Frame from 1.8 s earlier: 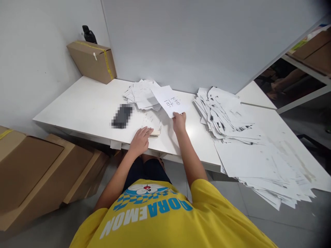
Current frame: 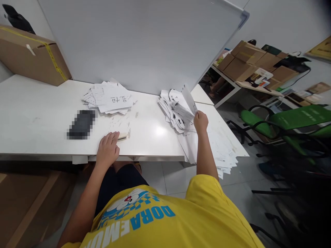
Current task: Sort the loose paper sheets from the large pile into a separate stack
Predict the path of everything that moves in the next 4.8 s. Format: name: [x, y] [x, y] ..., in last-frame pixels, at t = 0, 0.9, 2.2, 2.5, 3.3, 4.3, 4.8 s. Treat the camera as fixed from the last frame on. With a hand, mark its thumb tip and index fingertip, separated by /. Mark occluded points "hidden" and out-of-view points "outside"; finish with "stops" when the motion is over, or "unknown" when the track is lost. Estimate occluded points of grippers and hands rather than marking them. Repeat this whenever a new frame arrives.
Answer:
white paper sheets with gray smudges: [189, 102] [142, 154] [144, 157] [148, 155] [147, 155] [152, 144] [149, 144]
left hand: [116, 146]/[119, 132] [128, 159]/[126, 154] [133, 160]/[132, 153] [132, 161]/[132, 157] [124, 153]/[123, 146] [122, 150]/[122, 138] [122, 151]/[121, 138]
right hand: [197, 114]/[192, 114] [167, 157]/[159, 151] [162, 152]/[157, 149] [164, 153]/[165, 145] [162, 154]/[161, 147] [165, 146]/[165, 139] [162, 146]/[162, 139]

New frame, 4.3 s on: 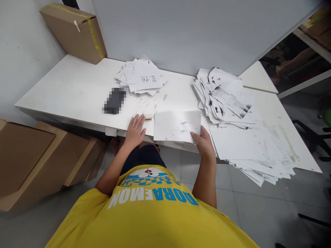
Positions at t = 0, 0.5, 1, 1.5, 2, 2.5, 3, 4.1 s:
white paper sheets with gray smudges: [177, 126] [174, 126] [175, 127] [173, 127] [171, 128] [170, 128] [202, 110] [144, 72]
right hand: [190, 131]/[191, 124] [187, 131]/[188, 124] [191, 132]/[192, 123] [188, 132]/[188, 123] [185, 132]/[185, 124] [185, 132]/[185, 124] [203, 125]/[211, 115] [153, 110]/[151, 108]

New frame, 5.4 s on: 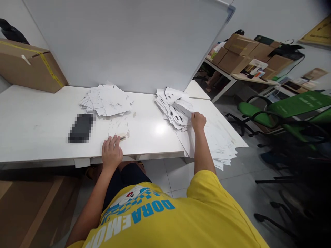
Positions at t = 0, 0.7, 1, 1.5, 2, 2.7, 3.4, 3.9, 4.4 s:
printed form sheets with black edge marks: [184, 107] [182, 107] [183, 106] [187, 105] [187, 97] [145, 155] [159, 136] [152, 142] [148, 145]
left hand: [119, 147]/[120, 137] [119, 148]/[120, 137] [119, 148]/[120, 137] [119, 148]/[119, 136] [120, 148]/[120, 138] [135, 155]/[134, 151] [136, 141]/[129, 132] [129, 143]/[124, 136] [123, 148]/[122, 135]
right hand: [194, 114]/[193, 115] [189, 115]/[192, 115] [193, 115]/[193, 114] [196, 114]/[197, 113] [194, 115]/[194, 109] [167, 158]/[161, 153] [170, 136]/[171, 132] [166, 144]/[165, 139] [162, 146]/[161, 139]

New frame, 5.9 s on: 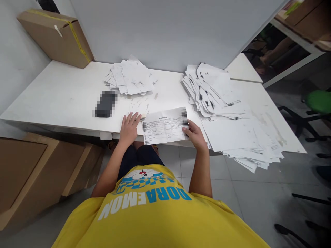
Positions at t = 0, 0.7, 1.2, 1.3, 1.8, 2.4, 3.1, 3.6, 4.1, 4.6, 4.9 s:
printed form sheets with black edge marks: [165, 126] [147, 65] [134, 75] stops
printed form sheets with bold heading: hidden hidden hidden hidden [215, 77] [216, 74] [175, 127] [173, 116] [179, 115] [175, 118] [167, 126]
right hand: [182, 127]/[182, 120] [155, 82]/[154, 79] [166, 83]/[166, 81] [178, 82]/[179, 79] [203, 89]/[209, 87] [214, 90]/[211, 89] [168, 147]/[162, 147] [190, 122]/[193, 113] [186, 124]/[188, 119] [187, 125]/[187, 124] [182, 128]/[184, 125]

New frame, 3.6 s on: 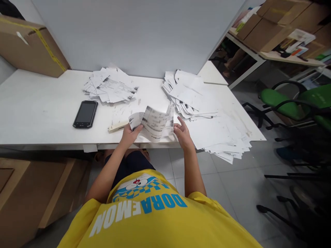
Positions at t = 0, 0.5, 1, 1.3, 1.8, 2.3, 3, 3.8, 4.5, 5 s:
printed form sheets with bold heading: [154, 124] [158, 123] [156, 126] [152, 133] [148, 133] [154, 133] [120, 91] [107, 81] stops
blank white paper sheets: hidden hidden hidden hidden hidden hidden hidden [214, 133] [215, 131] [183, 124]
left hand: [143, 125]/[141, 121] [144, 130]/[142, 127] [140, 133]/[138, 131] [123, 128]/[123, 119] [123, 132]/[130, 125] [124, 135]/[131, 126] [125, 136]/[130, 126] [128, 132]/[131, 120] [127, 133]/[130, 120] [160, 145]/[161, 135]
right hand: [174, 127]/[176, 117] [170, 128]/[172, 123] [171, 129]/[172, 128] [168, 133]/[169, 129] [164, 131]/[165, 125] [172, 129]/[172, 124] [126, 96]/[135, 93] [222, 133]/[233, 134] [233, 137]/[239, 138] [201, 129]/[202, 126]

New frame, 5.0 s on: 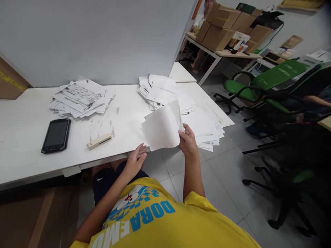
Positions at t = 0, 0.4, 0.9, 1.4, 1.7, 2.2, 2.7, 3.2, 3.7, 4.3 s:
blank white paper sheets: [163, 127] [140, 124] [139, 126] [138, 124] [138, 125] [140, 126] [145, 129] [143, 132] [143, 132] [140, 142]
left hand: [145, 153]/[144, 142] [127, 134]/[122, 128] [125, 132]/[121, 130] [125, 133]/[122, 130] [126, 135]/[122, 129] [129, 136]/[124, 130] [127, 137]/[125, 131] [128, 137]/[116, 124] [129, 136]/[115, 125] [121, 148]/[114, 137]
right hand: [179, 129]/[180, 126] [163, 123]/[164, 120] [157, 126]/[154, 123] [156, 130]/[151, 122] [156, 131]/[151, 123] [155, 130]/[152, 125] [156, 133]/[156, 129] [157, 134]/[155, 125] [157, 133]/[155, 125] [154, 140]/[152, 135]

